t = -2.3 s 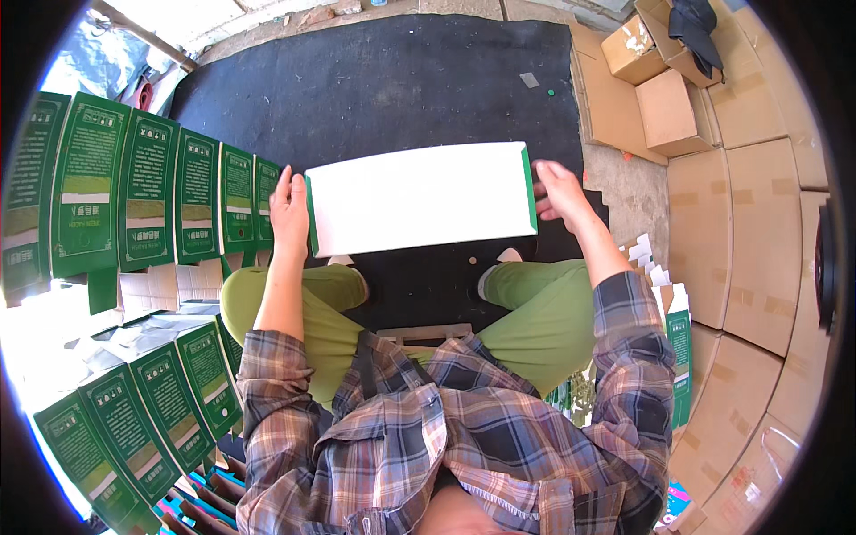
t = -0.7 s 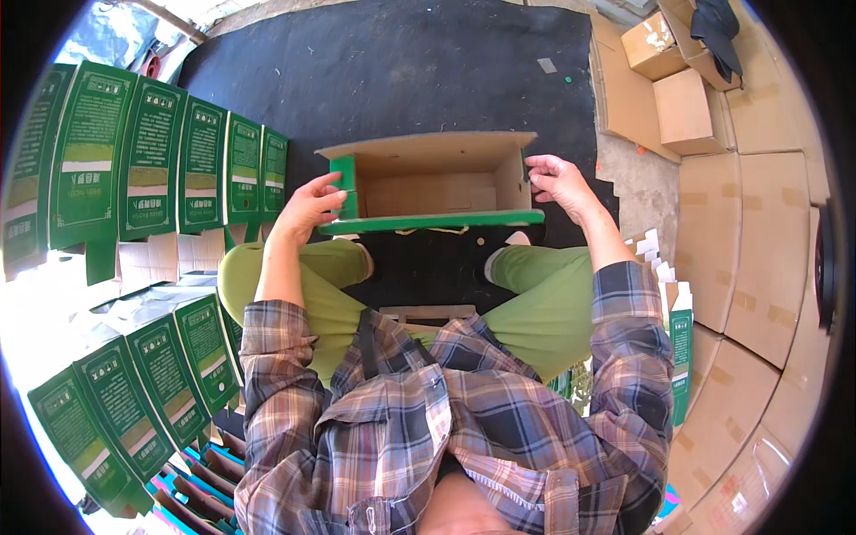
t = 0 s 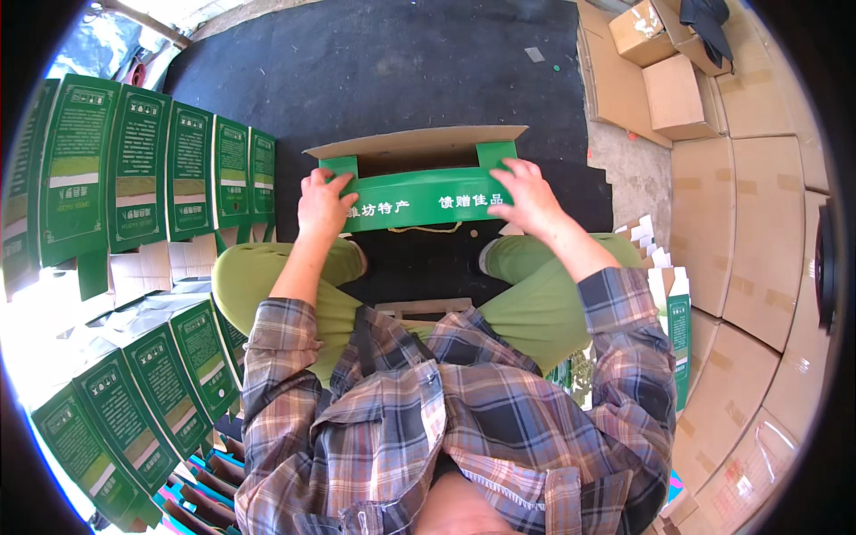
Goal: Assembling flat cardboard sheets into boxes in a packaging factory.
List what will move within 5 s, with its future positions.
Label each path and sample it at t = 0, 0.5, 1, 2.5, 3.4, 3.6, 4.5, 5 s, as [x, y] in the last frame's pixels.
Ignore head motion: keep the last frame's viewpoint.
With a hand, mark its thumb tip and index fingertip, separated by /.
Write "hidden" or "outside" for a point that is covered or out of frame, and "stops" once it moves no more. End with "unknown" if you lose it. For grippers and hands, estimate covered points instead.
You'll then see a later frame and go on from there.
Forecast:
green and white radish gift box: [420, 181] [419, 184] [420, 179] [272, 43] [232, 347] [235, 380] [309, 388] [296, 368]
left hand: [352, 195]/[348, 173] [371, 226]/[374, 179] [389, 225]/[391, 169] [276, 194]/[213, 158] [279, 429]/[265, 402] [276, 447]/[267, 420] [277, 438]/[287, 417] [282, 416]/[289, 398]
right hand: [495, 207]/[494, 166] [502, 210]/[487, 172] [498, 216]/[476, 167] [508, 103]/[523, 73] [402, 295]/[367, 223] [378, 373]/[313, 302] [255, 370]/[250, 326] [264, 353]/[265, 306]

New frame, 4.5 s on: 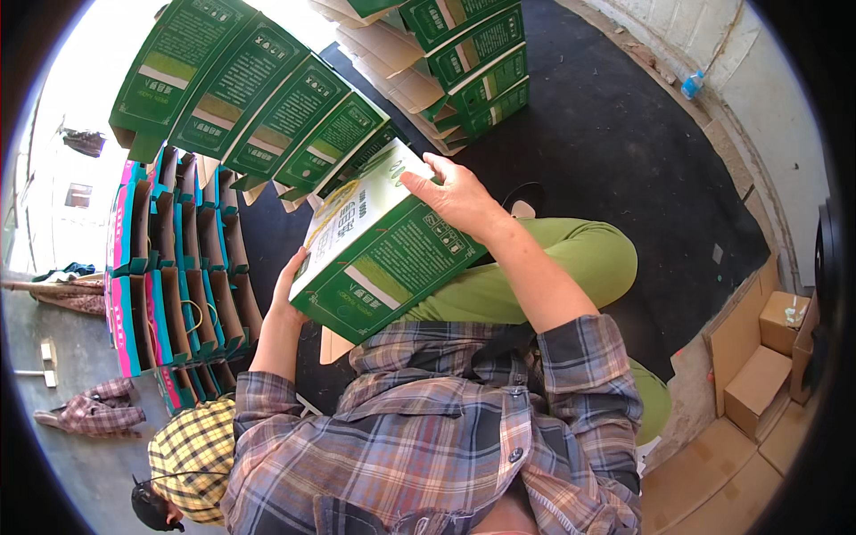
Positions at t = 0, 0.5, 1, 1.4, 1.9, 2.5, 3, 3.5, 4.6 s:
green and white radish gift box: [385, 243] [384, 231] [380, 224] [378, 203] [388, 199] [402, 206] [385, 203] [379, 206] [376, 145]
left hand: [303, 244]/[327, 245] [319, 242]/[338, 241] [332, 247]/[347, 246] [337, 233]/[353, 233] [364, 236]/[377, 239] [369, 235]/[379, 235] [352, 222]/[362, 225] [348, 218]/[358, 224] [398, 144]/[403, 140]
right hand: [405, 172]/[420, 159] [402, 183]/[429, 170] [419, 212]/[445, 211] [426, 210]/[443, 192] [433, 214]/[442, 202] [426, 227]/[433, 217] [433, 236]/[439, 229] [428, 243]/[434, 237] [682, 429]/[688, 426]

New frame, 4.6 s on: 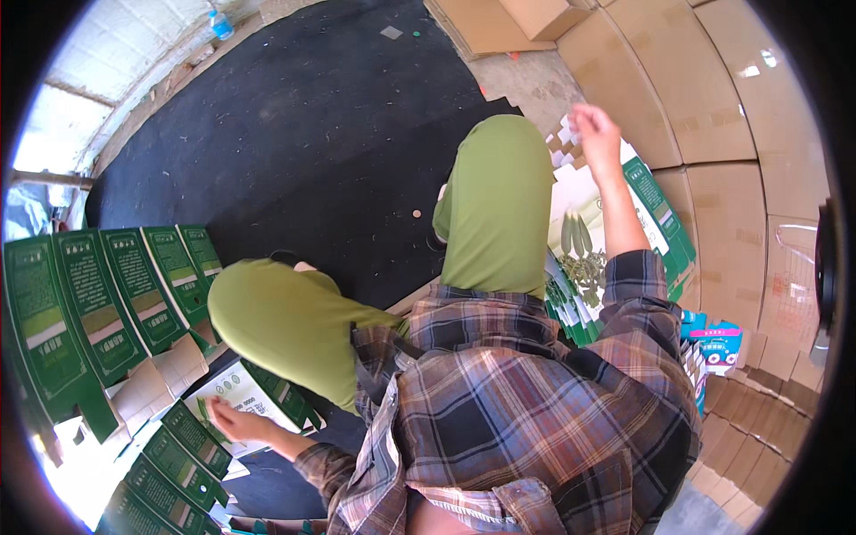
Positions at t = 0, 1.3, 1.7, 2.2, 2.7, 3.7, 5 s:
green and white radish gift box: [609, 234] [679, 207] [640, 80] [291, 128] [287, 172] [293, 172] [287, 167]
left hand: [217, 401]/[212, 393] [265, 213]/[265, 194] [255, 214]/[251, 198] [138, 257]/[147, 225] [147, 275]/[164, 241] [200, 241]/[199, 233] [192, 216]/[168, 176]
right hand: [577, 115]/[574, 107] [682, 171]/[678, 165] [721, 86]/[719, 66] [491, 17]/[481, 4] [433, 51]/[424, 51] [383, 125]/[394, 46] [410, 100]/[405, 88]

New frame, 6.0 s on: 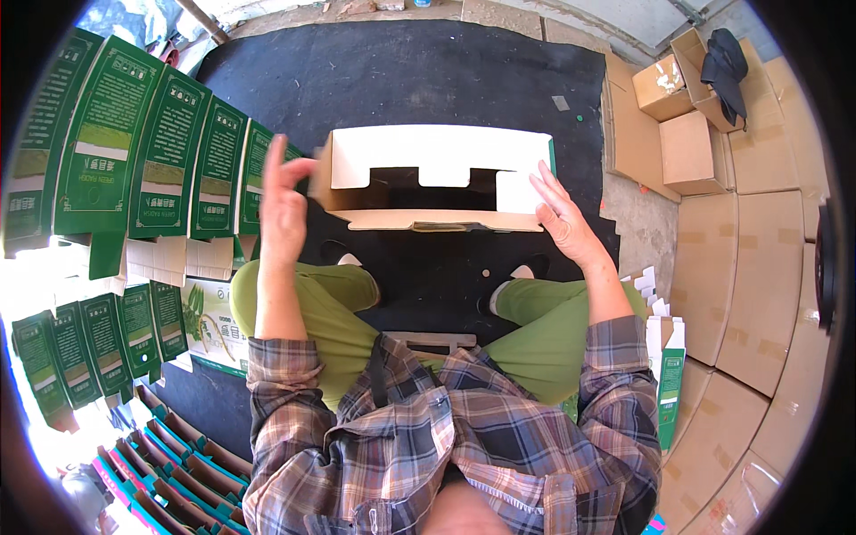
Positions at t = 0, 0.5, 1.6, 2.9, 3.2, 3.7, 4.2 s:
green and white radish gift box: [436, 181] [438, 175] [445, 185] [453, 180] stops
left hand: [300, 196]/[293, 139] [382, 193]/[376, 157] [324, 158]/[340, 162] [349, 172]/[346, 169] [364, 183]/[353, 161] [368, 182]/[362, 164] [368, 187]/[366, 159]
right hand: [541, 205]/[532, 174] [511, 210]/[519, 162] [550, 183]/[532, 197] [557, 183]/[550, 179] [534, 141]/[531, 137] [471, 174]/[468, 172] [549, 192]/[555, 170]

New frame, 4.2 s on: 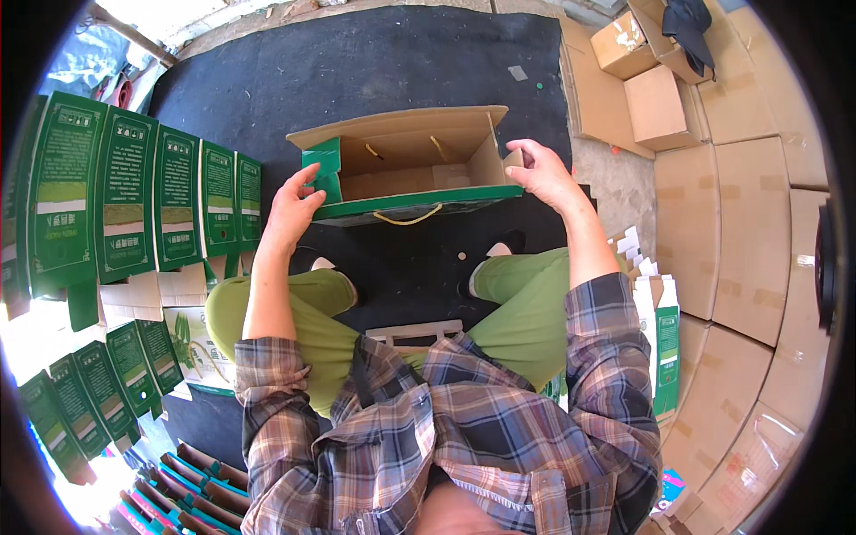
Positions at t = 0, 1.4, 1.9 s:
left hand: [322, 190]/[317, 162] [326, 201]/[315, 160] [342, 216]/[343, 173]
right hand: [509, 166]/[514, 142] [480, 189]/[476, 149] [482, 200]/[470, 158]

